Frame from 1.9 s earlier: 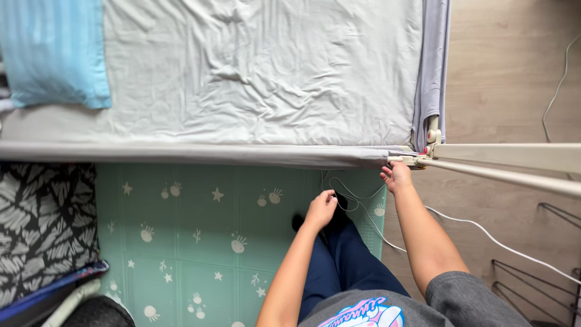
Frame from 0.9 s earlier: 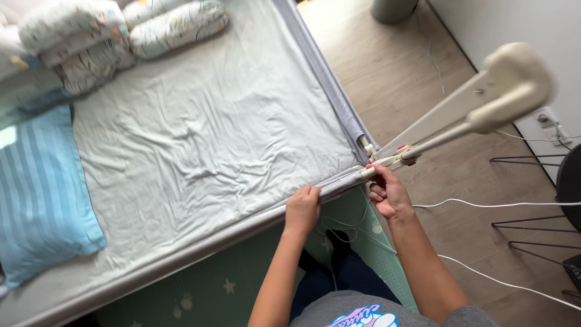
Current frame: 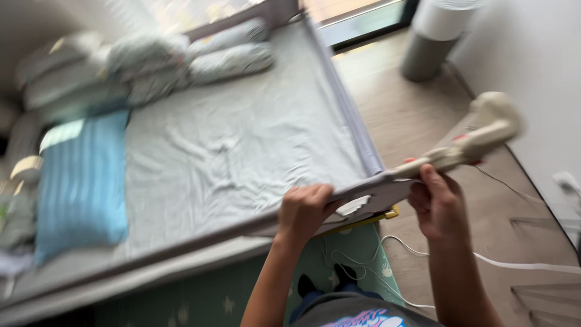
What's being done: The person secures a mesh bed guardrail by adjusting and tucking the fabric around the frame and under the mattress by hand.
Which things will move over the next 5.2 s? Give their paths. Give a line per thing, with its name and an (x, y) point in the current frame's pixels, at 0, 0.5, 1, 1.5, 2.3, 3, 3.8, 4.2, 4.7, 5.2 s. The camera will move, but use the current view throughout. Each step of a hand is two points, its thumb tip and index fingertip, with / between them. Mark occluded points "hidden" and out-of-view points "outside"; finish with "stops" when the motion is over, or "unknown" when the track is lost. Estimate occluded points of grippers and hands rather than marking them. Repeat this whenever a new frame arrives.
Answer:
long gray mesh bed guardrail: (191, 259) (167, 268) (112, 278) (115, 275) (58, 292) (17, 301) outside outside outside outside
left hand: (343, 202)/(326, 198) (207, 236)/(206, 232) (136, 277)/(100, 261) (82, 284)/(66, 277) outside outside outside outside outside outside
right hand: (427, 167)/(409, 166) (250, 245)/(241, 224) (136, 263)/(124, 249) (86, 275)/(79, 268) (3, 307)/(13, 295) outside outside outside outside outside

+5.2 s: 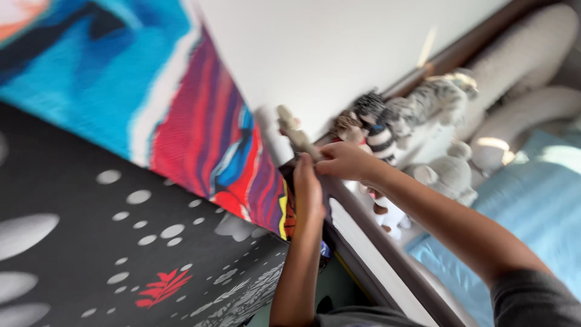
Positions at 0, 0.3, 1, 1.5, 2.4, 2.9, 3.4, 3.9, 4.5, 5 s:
long gray mesh bed guardrail: (386, 268) outside hidden hidden hidden hidden hidden hidden hidden hidden
left hand: (304, 158)/(317, 152) (328, 176)/(303, 161) outside outside unknown
right hand: (320, 168)/(317, 165) (347, 240)/(343, 205) outside unknown

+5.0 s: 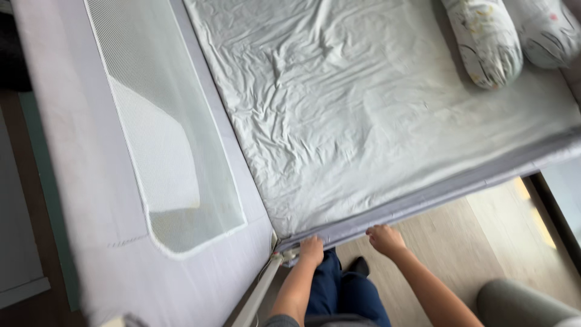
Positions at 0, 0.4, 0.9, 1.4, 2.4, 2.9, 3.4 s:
short gray mesh bed guardrail: (431, 195) (416, 203) (423, 206) (429, 218) (423, 235) (506, 199) (457, 188)
left hand: (320, 245)/(321, 241) (319, 239)/(319, 236) (319, 257)/(320, 250) (319, 290)/(320, 284) outside outside/(471, 295) (394, 256)/(390, 232)
right hand: (371, 235)/(367, 233) (370, 226)/(365, 221) (379, 241)/(387, 232) (405, 261)/(425, 249) (461, 270)/(476, 245) (483, 310)/(494, 276) outside

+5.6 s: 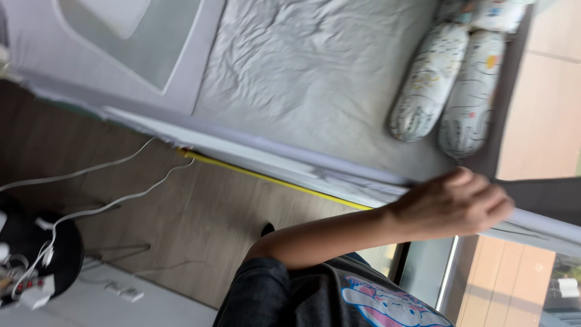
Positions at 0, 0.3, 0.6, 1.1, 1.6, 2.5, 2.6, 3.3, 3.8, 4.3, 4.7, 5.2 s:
short gray mesh bed guardrail: (327, 177) (319, 128) stops
light gray bed sheet: (309, 59) (309, 59) (309, 59) (309, 59) (284, 175) (283, 174) (281, 173) (279, 179) (312, 184) (340, 192) (341, 193) (351, 195)
left hand: (497, 198)/(499, 196) (330, 219)/(333, 215) (253, 203)/(255, 199) (252, 182)/(253, 178) (252, 166)/(254, 161) (251, 168)/(252, 167) (250, 169)/(252, 167) (257, 173)/(252, 178) (266, 179)/(273, 174) (327, 187)/(327, 187) (325, 196)/(322, 195) (339, 193)/(338, 192)

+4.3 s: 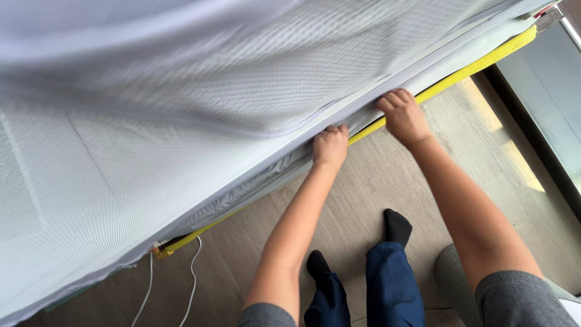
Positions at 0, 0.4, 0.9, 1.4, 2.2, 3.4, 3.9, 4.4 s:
light gray bed sheet: (359, 123) (363, 121) (377, 111) (371, 114) (378, 115) (359, 126) (301, 158) (264, 185)
left hand: (336, 135)/(336, 135) (343, 147)/(339, 149) (358, 124)/(354, 125) (369, 129)/(365, 134) (369, 141)/(365, 145) (358, 147)/(356, 151) (193, 221)/(205, 219) (196, 230)/(205, 234)
right hand: (386, 109)/(379, 108) (407, 103)/(400, 92) (418, 93)/(406, 89) (408, 101)/(398, 97) (398, 109)/(405, 111) (367, 157)/(367, 161) (221, 211)/(229, 214) (243, 211)/(247, 220)

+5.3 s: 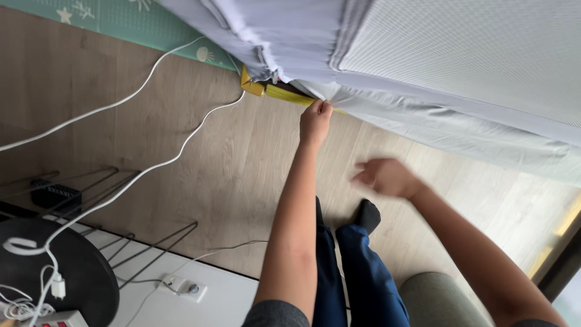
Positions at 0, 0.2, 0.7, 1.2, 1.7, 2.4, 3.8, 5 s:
light gray bed sheet: (445, 127) (447, 127) (455, 124) (425, 116) (456, 124) (460, 129) (431, 116) (542, 148)
left hand: (326, 99)/(325, 105) (325, 103)/(328, 114) (298, 79)/(297, 80) (290, 81)/(294, 91) (365, 107)/(364, 113) (381, 105)/(400, 104) (307, 91)/(325, 92) (457, 136)/(474, 136)
right hand: (361, 164)/(365, 145) (375, 143)/(375, 127) (470, 134)/(457, 140) (336, 89)/(332, 104) (460, 132)/(449, 133) (442, 141)/(441, 129) (349, 110)/(348, 91) (548, 170)/(550, 154)

